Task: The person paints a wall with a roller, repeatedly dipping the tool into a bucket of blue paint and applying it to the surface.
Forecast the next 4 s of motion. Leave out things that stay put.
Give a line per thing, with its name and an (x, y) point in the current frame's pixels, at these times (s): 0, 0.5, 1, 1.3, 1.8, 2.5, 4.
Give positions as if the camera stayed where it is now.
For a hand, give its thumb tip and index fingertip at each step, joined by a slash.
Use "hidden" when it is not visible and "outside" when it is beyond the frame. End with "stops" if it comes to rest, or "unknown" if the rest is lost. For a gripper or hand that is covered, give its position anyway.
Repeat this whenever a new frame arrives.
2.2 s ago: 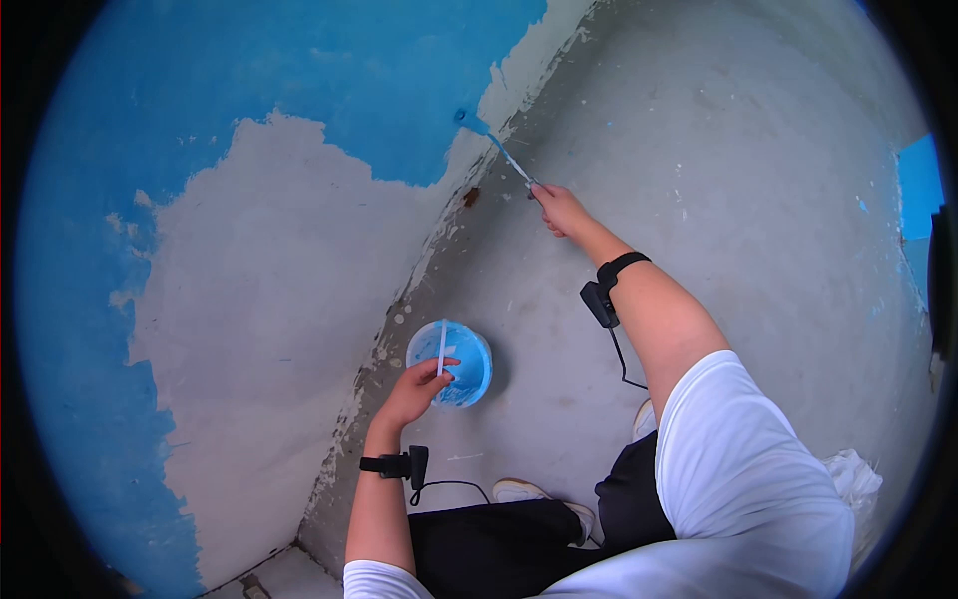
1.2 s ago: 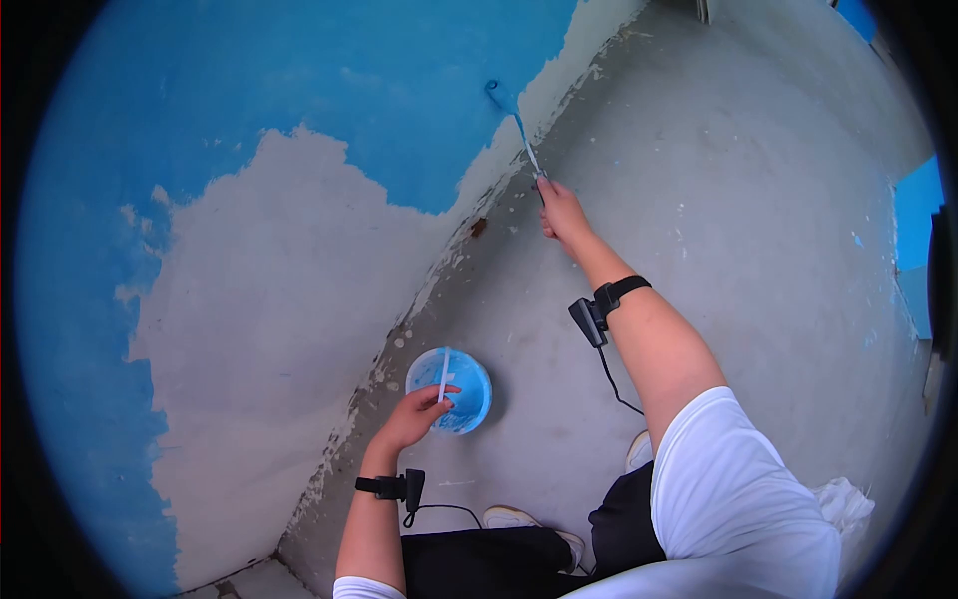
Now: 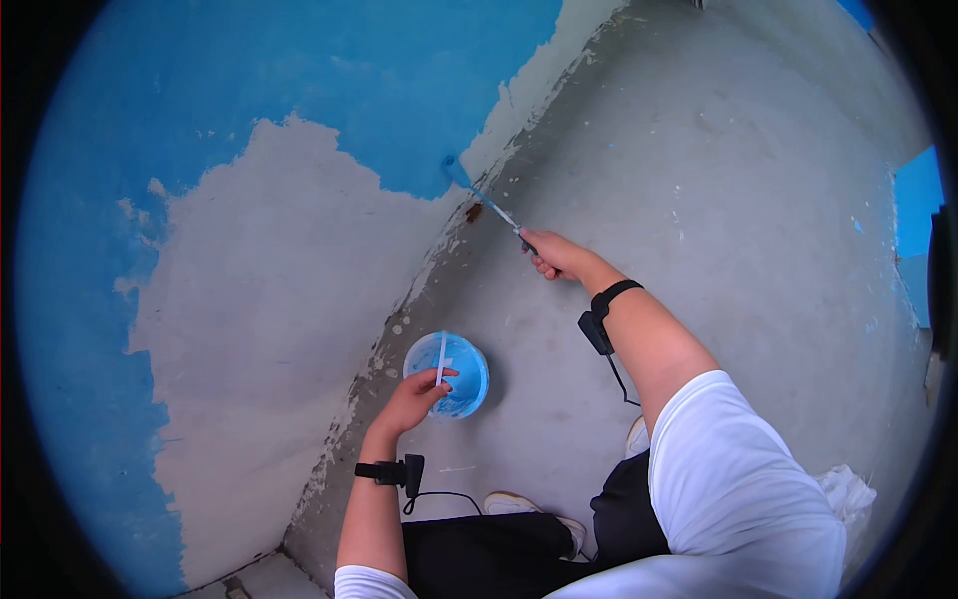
small blue paint roller: (493, 205) (501, 184) (496, 195) (491, 214) (495, 195) (493, 212) (491, 212)
right hand: (523, 230)/(525, 251) (522, 209)/(518, 231) (520, 216)/(516, 237) (520, 231)/(520, 252) (514, 213)/(510, 235) (522, 230)/(525, 253) (508, 240)/(523, 250)

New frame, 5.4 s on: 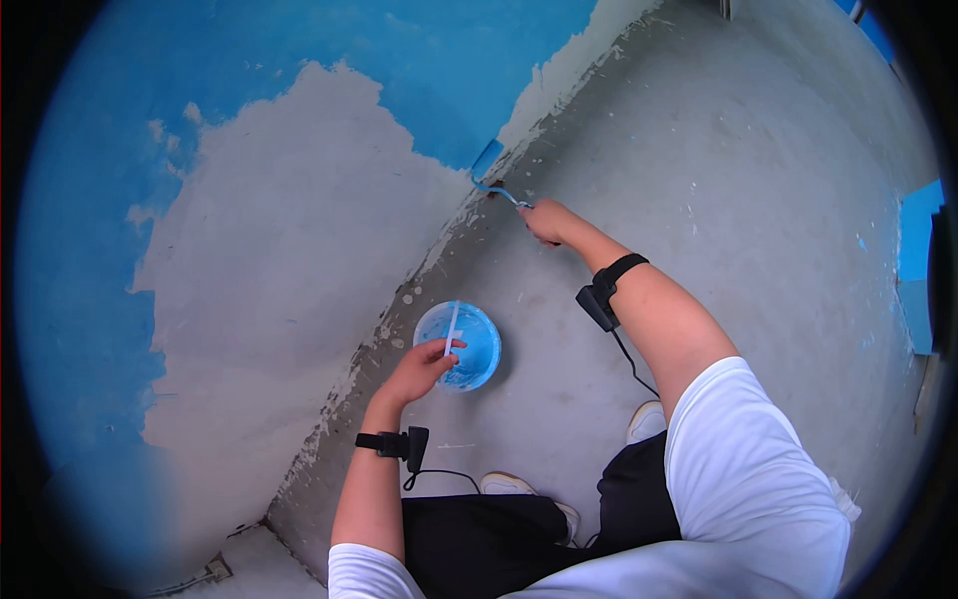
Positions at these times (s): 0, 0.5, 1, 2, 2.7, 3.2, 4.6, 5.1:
small blue paint roller: (500, 190) (499, 190) (503, 189) (491, 191) (517, 184) (519, 182) (519, 179) (531, 175)
right hand: (518, 211)/(532, 230) (533, 214)/(546, 226) (518, 206)/(540, 231) (525, 218)/(535, 228) (545, 206)/(550, 203) (545, 202)/(551, 204) (555, 204)/(562, 203) (566, 199)/(571, 199)

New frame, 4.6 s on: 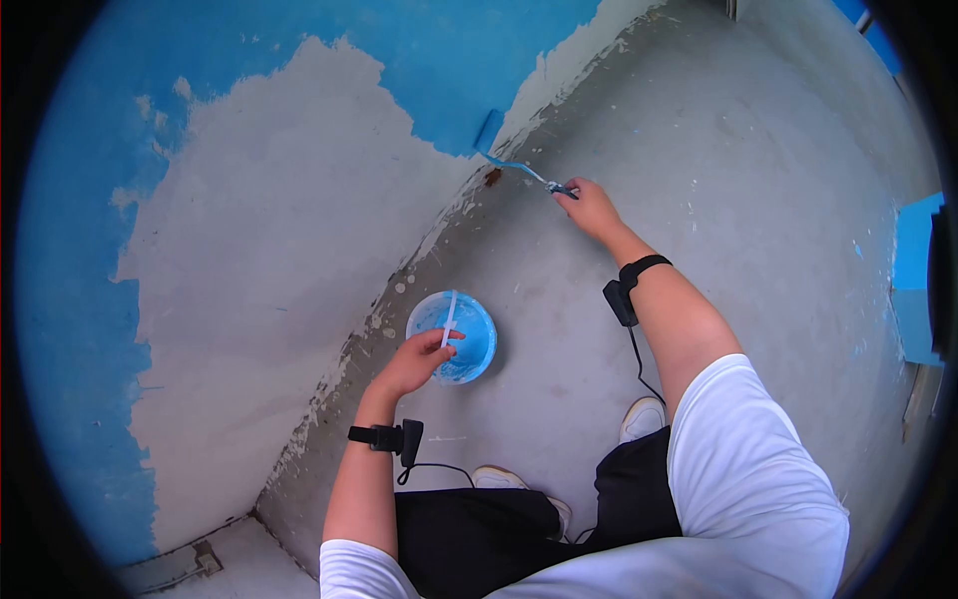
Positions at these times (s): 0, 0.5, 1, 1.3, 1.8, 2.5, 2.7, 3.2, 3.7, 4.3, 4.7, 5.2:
small blue paint roller: (521, 166) (534, 163) (536, 152) (537, 148) (541, 135) (511, 210) (482, 276) (454, 310) (452, 311) (451, 312) (438, 320) (440, 314)
small bucket of blue paint: hidden (452, 336) (453, 336) (453, 336) (451, 337) (441, 340) (439, 338) (436, 338) stops
right hand: (558, 194)/(564, 193) (569, 189)/(574, 190) (567, 176)/(572, 181) (561, 173)/(569, 178) (586, 181)/(593, 172) (581, 229)/(584, 219) (547, 256)/(551, 246) (499, 289)/(502, 280) (487, 286)/(487, 285) (488, 290)/(486, 290) (473, 300)/(472, 299) (480, 287)/(476, 280)

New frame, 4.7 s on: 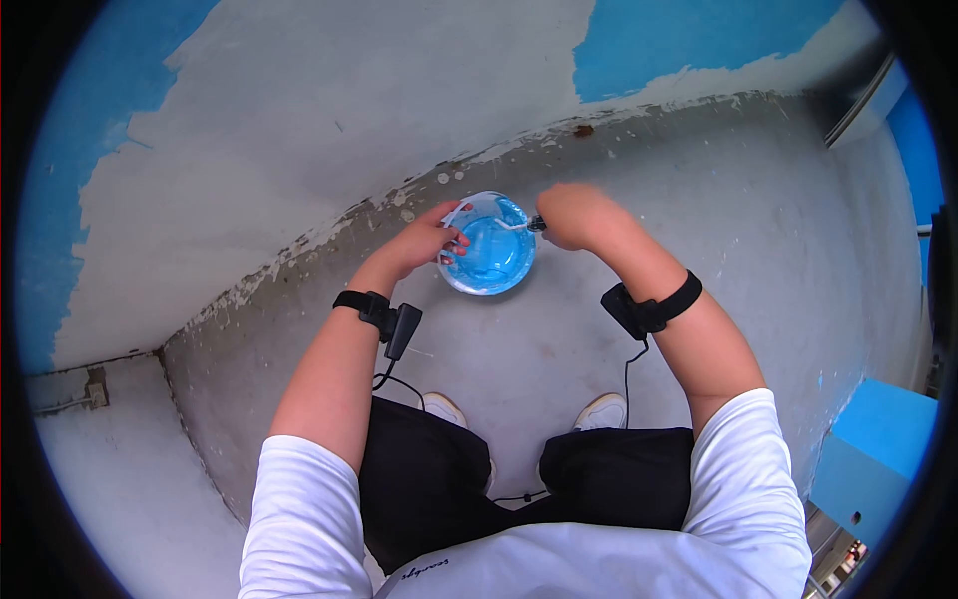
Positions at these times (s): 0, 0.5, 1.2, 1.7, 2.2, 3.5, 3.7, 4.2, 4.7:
right hand: (561, 227)/(556, 225) (577, 219)/(573, 211) (570, 224)/(558, 210) (569, 226)/(562, 214) (566, 228)/(559, 214) (567, 222)/(558, 206) (568, 220)/(559, 206) stops

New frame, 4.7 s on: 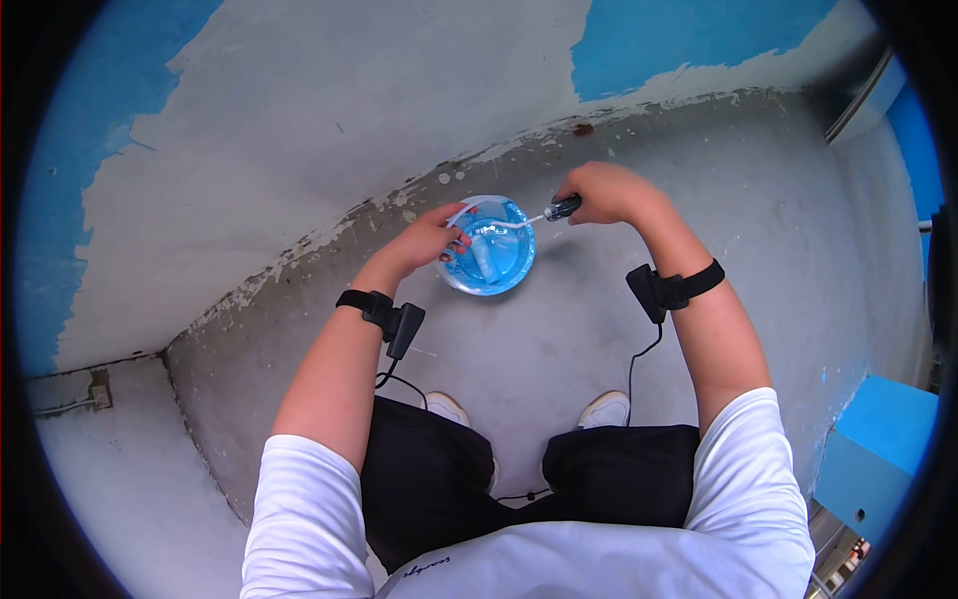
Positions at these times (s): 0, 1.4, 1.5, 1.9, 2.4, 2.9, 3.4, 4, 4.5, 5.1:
small blue paint roller: (513, 225) (688, 132) (700, 128) (708, 127) (703, 110) (654, 133) (689, 115) (690, 108) (649, 136) (672, 112)
small bucket of blue paint: (485, 246) (492, 244) (496, 245) (500, 247) stops
right hand: (579, 221)/(570, 205) (696, 180)/(685, 181) (699, 173)/(688, 173) (698, 161)/(687, 162) (689, 139)/(678, 140) (655, 171)/(639, 178) (676, 151)/(660, 156) (678, 141)/(662, 146) (650, 179)/(641, 189) (657, 152)/(645, 164)

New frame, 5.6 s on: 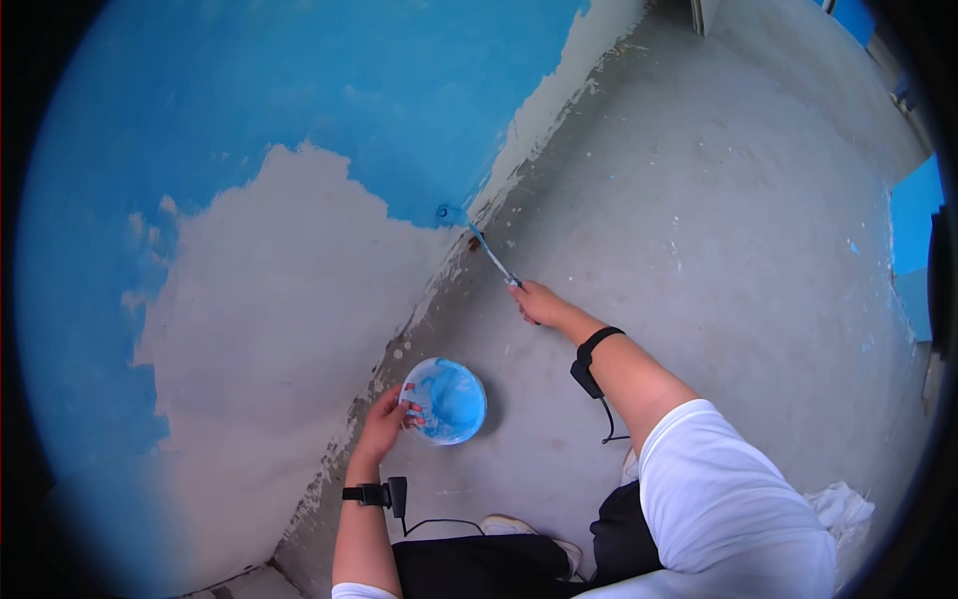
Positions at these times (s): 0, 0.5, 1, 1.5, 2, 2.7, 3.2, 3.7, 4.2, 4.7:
small blue paint roller: (484, 244) (479, 179) (392, 149) (442, 179) (454, 186) (573, 177) (709, 217) (772, 285) (805, 312) (835, 323)
small bucket of blue paint: (443, 401) (442, 401) (441, 402) (442, 402) (441, 402) (435, 406) (428, 407) (406, 444) (369, 472) (360, 509)
left hand: (406, 405)/(413, 388) (406, 406)/(412, 387) (406, 406)/(413, 388) (406, 406)/(414, 387) (405, 406)/(411, 389) (410, 406)/(420, 396) (410, 411)/(420, 419) (393, 444)/(401, 454) (350, 485)/(359, 494) (343, 517)/(351, 528)
right hand: (510, 285)/(517, 299) (518, 237)/(529, 231) (447, 220)/(460, 204) (491, 236)/(503, 222) (506, 237)/(520, 227) (631, 235)/(644, 227) (751, 296)/(762, 290) (802, 365)/(814, 361) (832, 397)/(840, 392) (864, 416)/(869, 414)

